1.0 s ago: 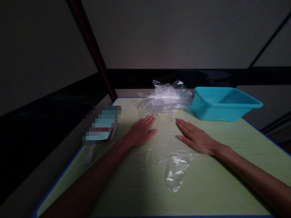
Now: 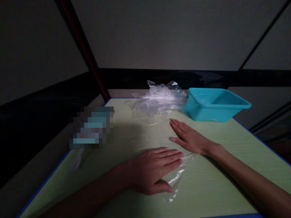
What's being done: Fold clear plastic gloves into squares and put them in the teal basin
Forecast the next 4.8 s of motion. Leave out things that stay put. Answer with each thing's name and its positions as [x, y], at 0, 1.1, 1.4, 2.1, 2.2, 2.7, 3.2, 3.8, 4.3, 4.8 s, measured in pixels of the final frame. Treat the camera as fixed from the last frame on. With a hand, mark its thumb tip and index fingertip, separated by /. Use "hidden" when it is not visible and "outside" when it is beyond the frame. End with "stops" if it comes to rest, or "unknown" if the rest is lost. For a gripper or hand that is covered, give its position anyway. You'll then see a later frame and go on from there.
clear plastic glove: [158, 142] [159, 145] [160, 146] [158, 146] [158, 146] [158, 146] [155, 147] [160, 145] [159, 146] [160, 147]

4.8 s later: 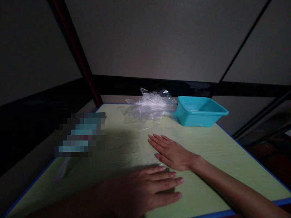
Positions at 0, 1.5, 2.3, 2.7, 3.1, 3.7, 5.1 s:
left hand: outside/[183, 197] [148, 152]/[143, 135] [146, 153]/[143, 135] [143, 154]/[140, 135] [141, 155]/[138, 135] stops
right hand: [156, 158]/[149, 141] [153, 144]/[150, 131] unknown

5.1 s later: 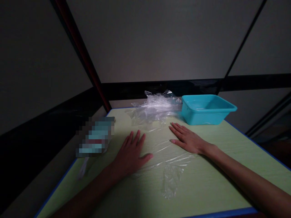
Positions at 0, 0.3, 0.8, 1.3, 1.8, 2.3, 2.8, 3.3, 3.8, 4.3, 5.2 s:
left hand: [151, 155]/[145, 136] [151, 155]/[144, 135] [160, 166]/[164, 147] [177, 198]/[186, 186] [177, 200]/[186, 187] [174, 208]/[188, 193] [170, 188]/[168, 189] [171, 187]/[171, 191] [169, 180]/[169, 183] [171, 192]/[169, 186] [167, 174]/[168, 178]

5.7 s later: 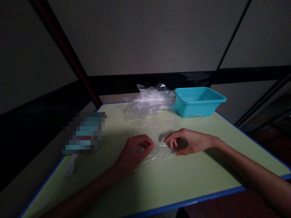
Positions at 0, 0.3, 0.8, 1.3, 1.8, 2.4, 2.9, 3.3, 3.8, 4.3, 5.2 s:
clear plastic glove: [156, 140] [156, 140] [156, 139] [156, 139] [157, 138] [155, 138] [156, 137] [157, 136] [157, 139] [147, 143] [148, 143]
left hand: [154, 145]/[154, 149] [147, 139]/[149, 142] [145, 140]/[147, 143] [144, 141]/[146, 142] [148, 143]/[151, 137] [163, 174]/[170, 152] [163, 175]/[170, 153] [163, 174]/[170, 153] [152, 150]/[155, 138] [135, 130]/[136, 127] [138, 131]/[138, 125]
right hand: [178, 157]/[166, 146] [179, 150]/[166, 138] [178, 143]/[168, 134] [179, 138]/[170, 133] [176, 130]/[175, 132] [166, 142]/[169, 152] [174, 138]/[182, 147] [183, 134]/[191, 143] [173, 128]/[174, 132] [156, 148]/[151, 130] unknown

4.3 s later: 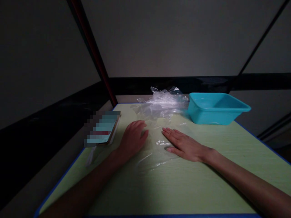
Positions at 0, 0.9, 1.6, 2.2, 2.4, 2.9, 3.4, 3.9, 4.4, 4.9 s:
clear plastic glove: [157, 145] [158, 145] [159, 146] [161, 151] [162, 151] [161, 151] [162, 153] stops
left hand: [147, 131]/[148, 127] [149, 132]/[149, 126] [149, 128]/[153, 127] [155, 139]/[159, 135] [157, 144]/[163, 140] [158, 141]/[159, 131] [160, 148]/[154, 133] [162, 155]/[161, 136] [162, 159]/[160, 136] [164, 164]/[164, 140]

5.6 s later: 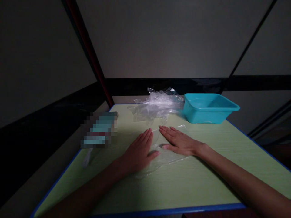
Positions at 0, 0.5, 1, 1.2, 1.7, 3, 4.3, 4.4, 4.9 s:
clear plastic glove: [160, 150] [160, 149] [160, 149] [160, 150] [162, 149] [164, 145] [168, 145] stops
right hand: [163, 149]/[159, 131] [163, 149]/[159, 131] [163, 148]/[160, 130] [165, 145]/[160, 128] [172, 139]/[168, 124] [174, 142]/[176, 128] [203, 190]/[188, 157] [200, 194]/[185, 157] [206, 195]/[191, 160]

